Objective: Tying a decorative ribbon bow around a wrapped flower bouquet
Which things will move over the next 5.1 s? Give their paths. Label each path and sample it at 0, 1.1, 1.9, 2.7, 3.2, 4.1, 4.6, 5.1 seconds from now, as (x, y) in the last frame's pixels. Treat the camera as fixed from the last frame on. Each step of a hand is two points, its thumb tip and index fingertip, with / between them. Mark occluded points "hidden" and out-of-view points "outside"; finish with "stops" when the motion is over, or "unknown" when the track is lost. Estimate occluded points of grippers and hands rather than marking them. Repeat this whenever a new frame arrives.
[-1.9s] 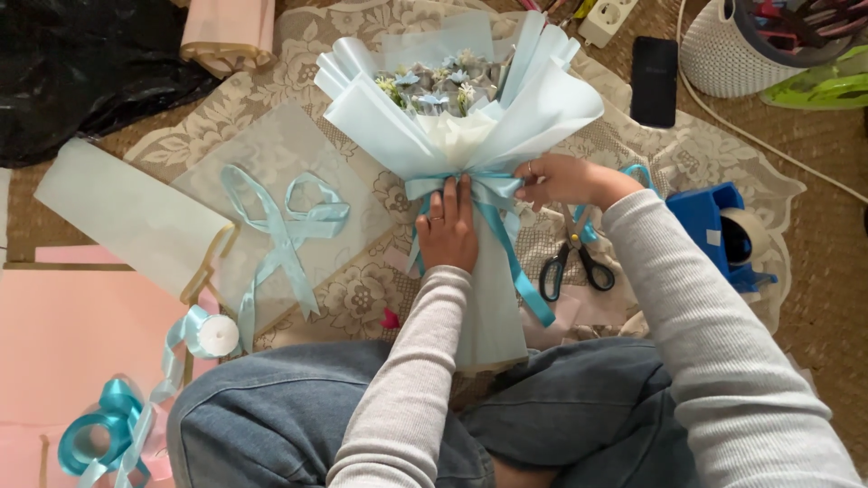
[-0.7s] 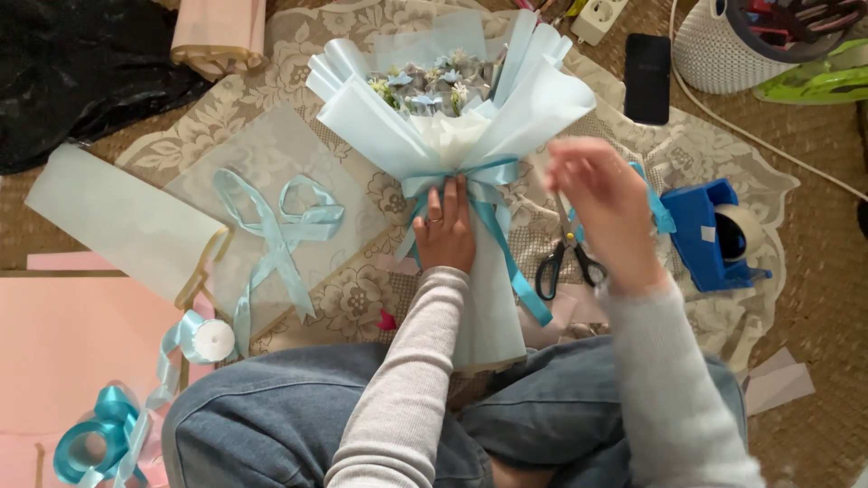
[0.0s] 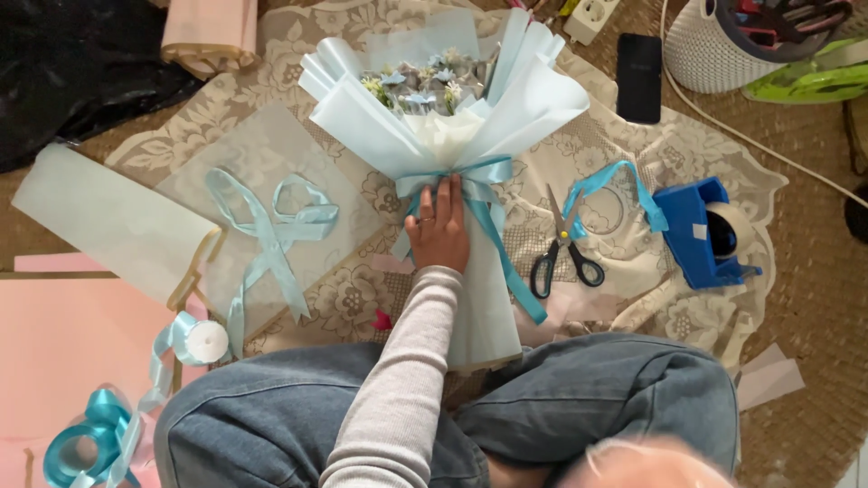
left hand: (440, 208)/(454, 175) (450, 201)/(456, 184) (451, 200)/(454, 185) (444, 202)/(451, 182) (417, 198)/(404, 184) (411, 184)/(407, 170) (442, 205)/(449, 185) (441, 178)/(449, 168)
right hand: (510, 212)/(523, 191) (457, 183)/(459, 189) (455, 184)/(451, 189) (455, 172)/(452, 168) (453, 175)/(447, 180) (454, 173)/(450, 179) (455, 175)/(451, 179) (459, 180)/(454, 183)

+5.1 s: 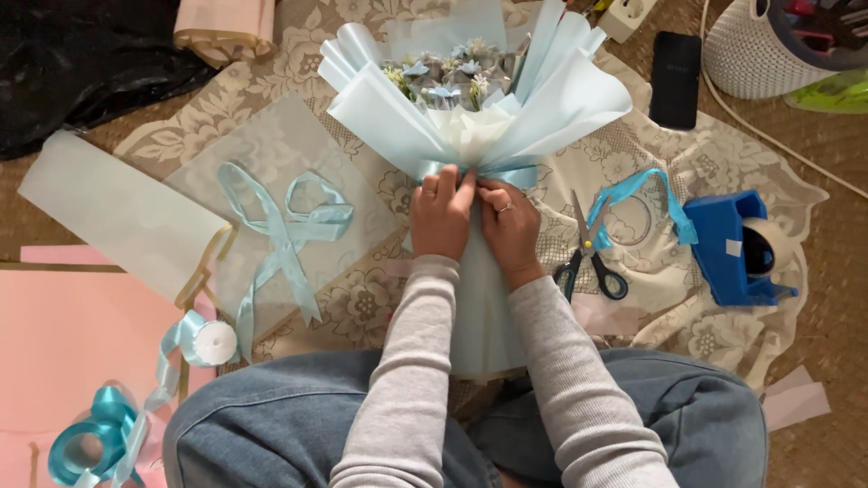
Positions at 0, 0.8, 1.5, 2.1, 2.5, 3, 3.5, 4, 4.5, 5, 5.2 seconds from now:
left hand: (464, 183)/(473, 173) (470, 173)/(465, 178) (473, 173)/(466, 175) (472, 172)/(465, 176) (473, 171)/(464, 176) (473, 173)/(464, 177) (472, 172)/(465, 175) (471, 164)/(467, 167) stops

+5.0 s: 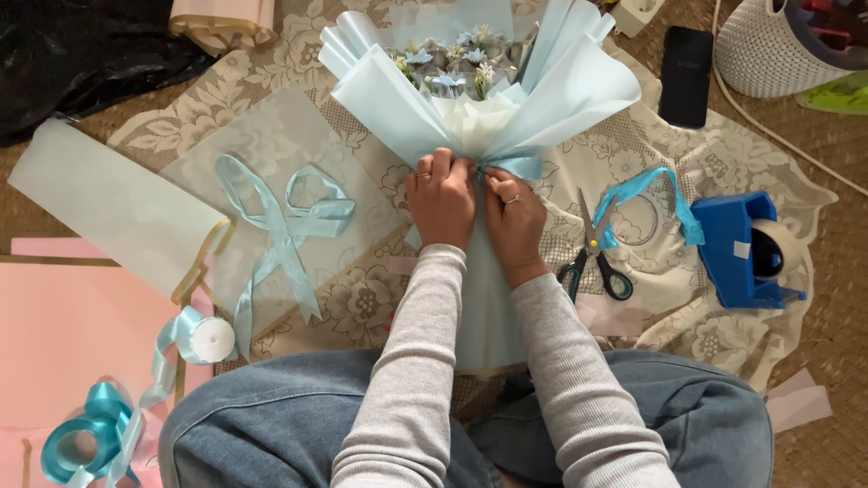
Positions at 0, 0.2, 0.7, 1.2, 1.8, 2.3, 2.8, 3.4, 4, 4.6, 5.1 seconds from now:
left hand: (476, 165)/(467, 169) (476, 164)/(468, 170) (471, 162)/(466, 175) (471, 164)/(465, 175) (467, 165)/(465, 174) (468, 164)/(465, 175) (462, 165)/(465, 173) (463, 165)/(465, 176) (463, 164)/(465, 173) (460, 164)/(466, 173) (450, 183)/(446, 160)
right hand: (488, 175)/(485, 176) (488, 170)/(485, 173) (482, 159)/(483, 163) (484, 166)/(482, 173) (485, 163)/(480, 167) (484, 163)/(481, 169) (480, 160)/(479, 167) (480, 157)/(482, 168) (478, 158)/(478, 168) (476, 156)/(480, 172) (481, 161)/(482, 170)

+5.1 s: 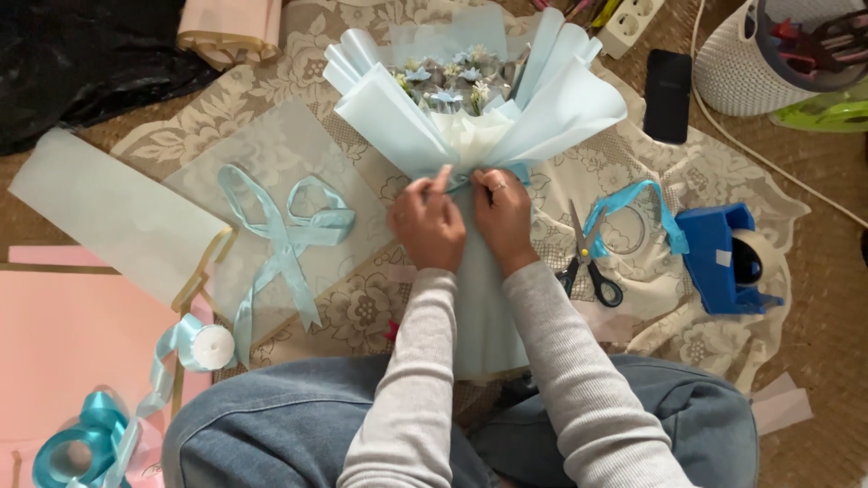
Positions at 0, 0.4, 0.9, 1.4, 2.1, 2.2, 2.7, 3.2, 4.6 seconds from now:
light blue wrapped flower bouquet: (471, 142) (470, 142) (469, 145) (468, 147) (468, 146) (468, 146) (470, 145) (470, 145) (463, 184)
blue satin ribbon bow: (472, 176) (471, 176) (468, 180) (467, 180) (468, 180) (469, 180) (469, 178) (469, 179) (466, 214)
left hand: (446, 193)/(442, 171) (430, 184)/(414, 175) (428, 193)/(419, 186) (429, 192)/(418, 183) (427, 191)/(417, 183) (427, 191)/(417, 183) (428, 189)/(417, 180) (429, 190)/(417, 181) (476, 278)/(465, 277)
right hand: (476, 172)/(477, 180) (482, 175)/(479, 179) (476, 175)/(474, 184) (474, 178)/(472, 182) (474, 180)/(470, 182) (474, 180)/(469, 182) (475, 179)/(470, 181) (476, 179)/(473, 183) (487, 278)/(488, 279)

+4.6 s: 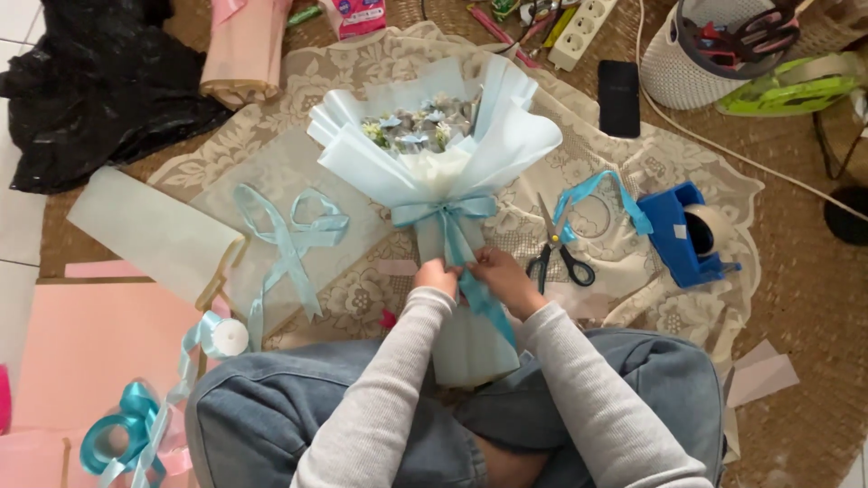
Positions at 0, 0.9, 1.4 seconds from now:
left hand: (460, 269)/(451, 271) (409, 218)/(396, 222) (428, 229)/(411, 231)
right hand: (463, 263)/(466, 265) (485, 210)/(489, 207) (471, 221)/(475, 214)

